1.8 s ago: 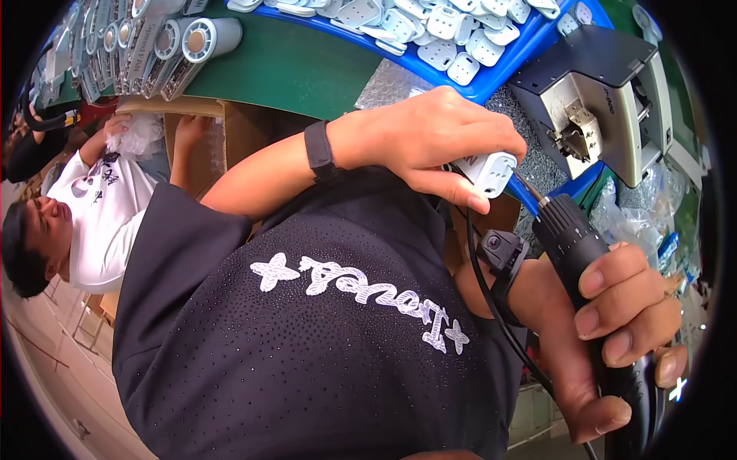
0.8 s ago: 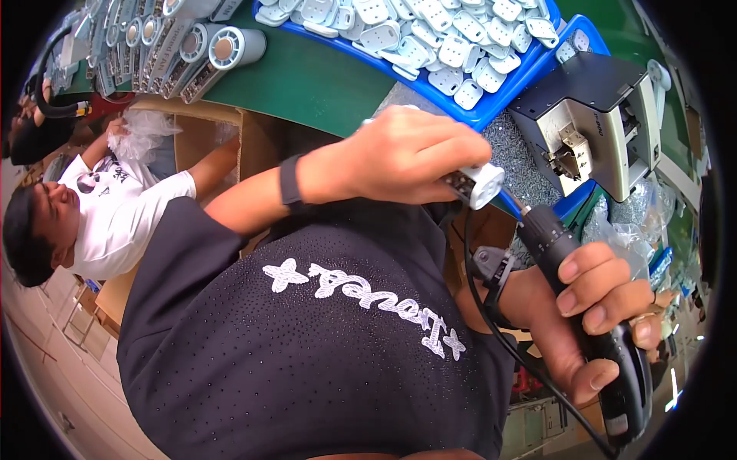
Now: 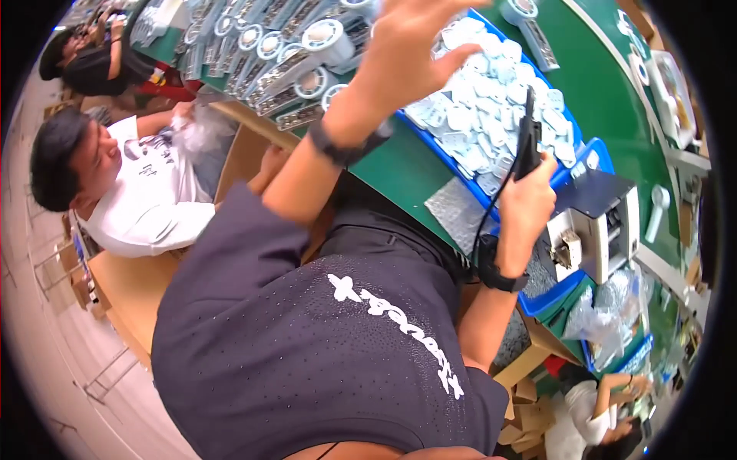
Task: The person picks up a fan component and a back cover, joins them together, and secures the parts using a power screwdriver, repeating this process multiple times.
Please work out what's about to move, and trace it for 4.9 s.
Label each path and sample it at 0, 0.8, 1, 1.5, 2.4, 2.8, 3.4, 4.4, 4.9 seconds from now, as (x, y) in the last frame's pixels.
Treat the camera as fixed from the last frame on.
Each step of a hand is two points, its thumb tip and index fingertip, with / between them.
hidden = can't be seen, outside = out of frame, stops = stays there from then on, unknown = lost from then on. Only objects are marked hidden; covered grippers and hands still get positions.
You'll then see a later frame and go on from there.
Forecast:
black power screwdriver: (527, 147) (544, 262) (541, 271) (530, 256) (548, 271) (552, 286) (592, 279) (592, 279) (551, 311)
light blue handheld fan body: (305, 58) (499, 238) (501, 248) (489, 250) (529, 257) (531, 248) (505, 243) stops
small light blue back cover: hidden (505, 260) (508, 262) (496, 260) (521, 264) (522, 254) (507, 255) stops
left hand: (469, 44)/(473, 9) (493, 271)/(507, 228) (492, 280)/(510, 243) (485, 286)/(501, 252) (515, 282)/(532, 253) (518, 279)/(528, 243) (496, 281)/(517, 242) stops
right hand: (515, 169)/(542, 159) (506, 257)/(537, 230) (508, 257)/(533, 242) (500, 257)/(522, 234) (533, 265)/(557, 254) (545, 278)/(555, 259) (601, 302)/(606, 264) (607, 296)/(610, 249) (563, 371)/(593, 315)

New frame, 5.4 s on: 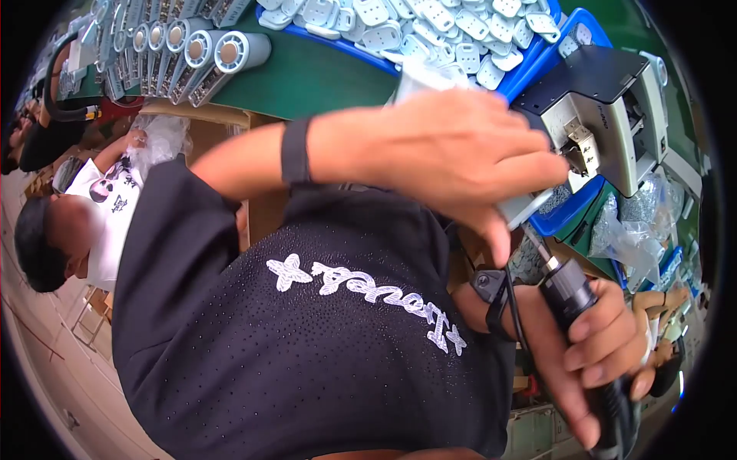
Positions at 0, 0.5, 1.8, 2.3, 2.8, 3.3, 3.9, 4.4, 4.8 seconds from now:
black power screwdriver: (587, 339) (487, 26) (553, 199) (562, 216) (628, 289) (561, 350) (558, 341) (547, 323) (622, 228)
light blue handheld fan body: (226, 63) hidden (463, 160) (462, 191) (456, 184) (467, 186) (470, 190) stops
right hand: (579, 450)/(645, 402) (466, 52)/(506, 36) (493, 197)/(534, 161) (506, 207)/(541, 173) (646, 291)/(650, 254) (546, 451)/(599, 402) outside/(619, 427) (535, 428)/(593, 382) (645, 254)/(654, 213)

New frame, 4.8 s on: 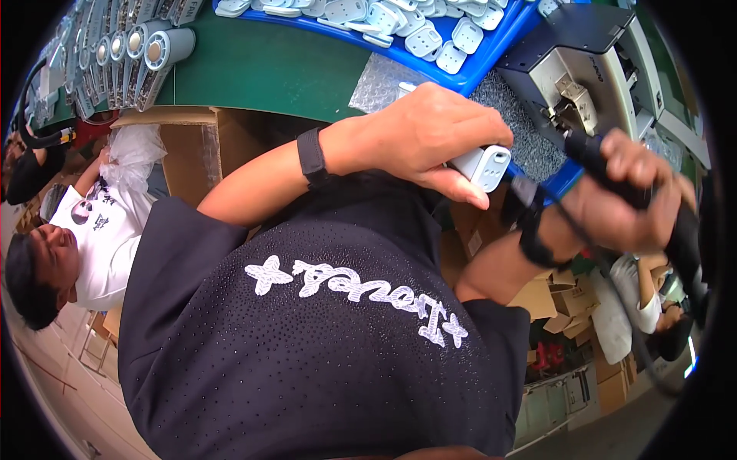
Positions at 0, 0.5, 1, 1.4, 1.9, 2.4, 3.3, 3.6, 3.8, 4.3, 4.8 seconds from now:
black power screwdriver: (639, 195) (560, 344) (608, 355) (460, 14) outside (596, 49) (599, 195) (676, 189) (646, 252) (662, 276) (686, 332)
light blue handheld fan body: (465, 161) (470, 165) (467, 100) (571, 80) hidden hidden hidden hidden hidden hidden hidden
light blue handheld fan body: hidden hidden hidden hidden outside outside (422, 101) (435, 128) (443, 140) (451, 141) (422, 111)
small light blue back cover: (491, 168) (487, 173) (534, 169) hidden hidden hidden hidden hidden hidden hidden hidden
small light blue back cover: hidden hidden hidden hidden hidden hidden (520, 126) (484, 133) (480, 138) (489, 138) (516, 141)
left hand: (478, 212)/(500, 145) (472, 219)/(494, 148) (506, 207)/(552, 127) unknown
right hand: (667, 225)/(672, 178) (535, 454)/(597, 404) unknown

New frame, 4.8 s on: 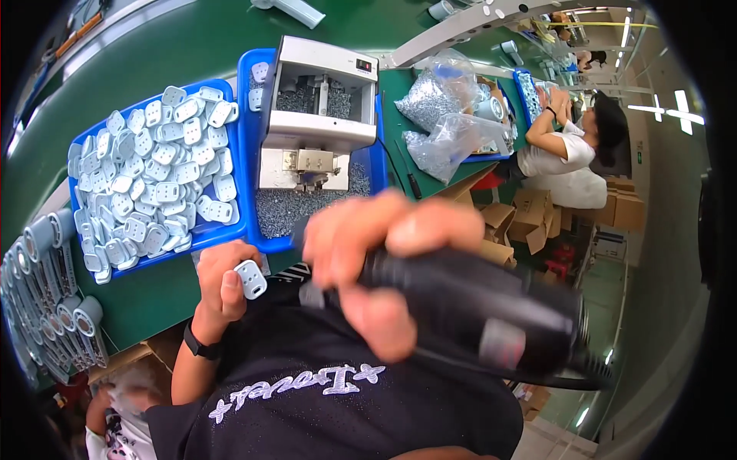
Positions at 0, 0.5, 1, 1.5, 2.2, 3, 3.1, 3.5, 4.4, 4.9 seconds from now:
black power screwdriver: (449, 293) (304, 323) (222, 351) (442, 283) (399, 257) (125, 193) (121, 192) (146, 156) (276, 250) (340, 224)
light blue handheld fan body: (238, 273) (265, 275) (275, 272) (206, 178) (142, 50) (166, 44) stops
light blue handheld fan body: (90, 329) (90, 329) (90, 329) (90, 329) (90, 329) (88, 326) (92, 332) (93, 334) (233, 278) (256, 276)
small light blue back cover: (251, 279) (233, 299) (234, 298) hidden hidden hidden hidden hidden hidden hidden
small light blue back cover: hidden hidden hidden hidden hidden hidden hidden hidden (258, 293) (234, 291)
left hand: (239, 267)/(258, 261) (217, 295)/(236, 280) (223, 290)/(235, 278) (284, 277)/(265, 237) (128, 73)/(143, 23) (73, 345)/(54, 352) (84, 352)/(66, 358) (93, 367)/(71, 364) (264, 299)/(267, 263) (242, 311)/(242, 268)
right hand: (351, 344)/(395, 260) (356, 383)/(313, 275) (260, 447)/(198, 335) (339, 333)/(359, 241) (357, 296)/(385, 241) (161, 214)/(142, 168) (162, 210)/(142, 166) (167, 189)/(169, 132) (262, 298)/(270, 229) (318, 214)/(324, 154)

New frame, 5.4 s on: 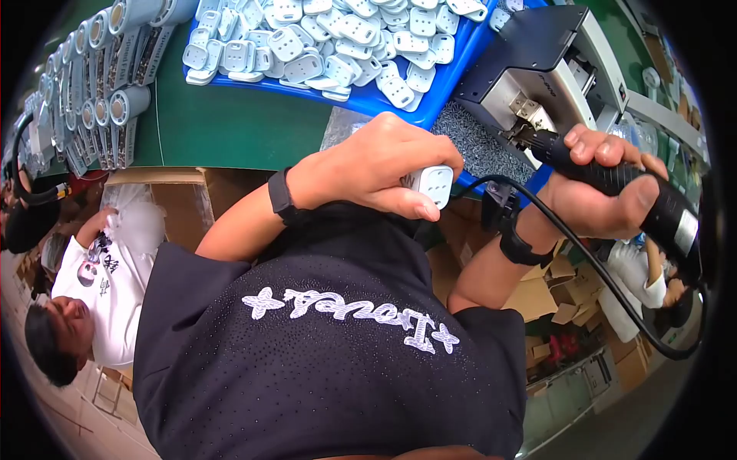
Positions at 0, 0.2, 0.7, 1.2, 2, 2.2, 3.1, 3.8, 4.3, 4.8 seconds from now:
black power screwdriver: (622, 186) (603, 256) (540, 315) (608, 187) (555, 307) (557, 314) (417, 67) (530, 204) (633, 261) (531, 362)
light blue handheld fan body: (412, 179) (415, 184) (414, 195) (420, 191) (411, 194) (369, 185) hidden hidden hidden hidden
light blue handheld fan body: hidden hidden hidden hidden hidden hidden (60, 75) (339, 248) (403, 200) (400, 202)
small light blue back cover: (434, 187) (438, 188) (434, 200) (441, 199) (424, 201) (409, 209) hidden hidden hidden hidden
small light blue back cover: hidden hidden hidden hidden hidden hidden hidden (417, 273) (428, 204) (429, 204)
left hand: (437, 226)/(448, 170) (438, 229)/(447, 175) (429, 239)/(442, 184) (438, 239)/(449, 183) (439, 221)/(441, 171) (399, 207)/(397, 171) unknown
right hand: (646, 228)/(654, 151) (626, 344)/(663, 234) (531, 452)/(616, 366) (640, 217)/(638, 147) (574, 444)/(642, 326) (577, 421)/(631, 303) (371, 112)/(428, 59) (402, 292)/(455, 123) (649, 235)/(652, 216) outside/(607, 426)

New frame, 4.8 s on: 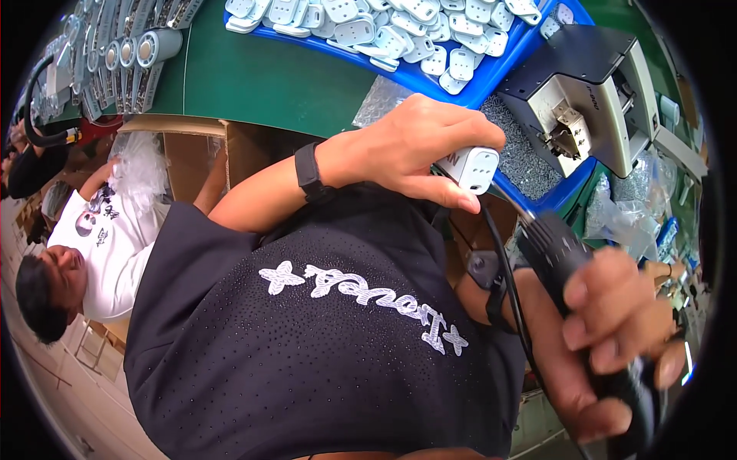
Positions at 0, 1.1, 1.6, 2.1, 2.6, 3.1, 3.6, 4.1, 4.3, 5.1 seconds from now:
black power screwdriver: (590, 316) (612, 289) (610, 305) (593, 314) (466, 34) (458, 21) (488, 8) (534, 170) (620, 279) (567, 315)
light blue handheld fan body: (454, 162) (454, 165) (451, 168) (385, 120) hidden hidden hidden hidden hidden hidden
light blue handheld fan body: hidden hidden hidden hidden outside outside (129, 99) (435, 162) (438, 170) (449, 173)
small light blue back cover: (479, 170) (479, 173) (477, 177) (451, 183) hidden hidden hidden hidden hidden hidden
left hand: (471, 212)/(494, 148) (469, 217)/(491, 150) (469, 218)/(492, 154) (436, 142)/(475, 119) unknown
right hand: (595, 449)/(661, 372) (648, 362)/(671, 296) (618, 416)/(677, 324) (627, 395)/(664, 312) (458, 71)/(490, 38) (467, 64)/(500, 30) (487, 52)/(524, 20) (481, 170)/(515, 140) (624, 260)/(639, 207) (538, 449)/(626, 366)

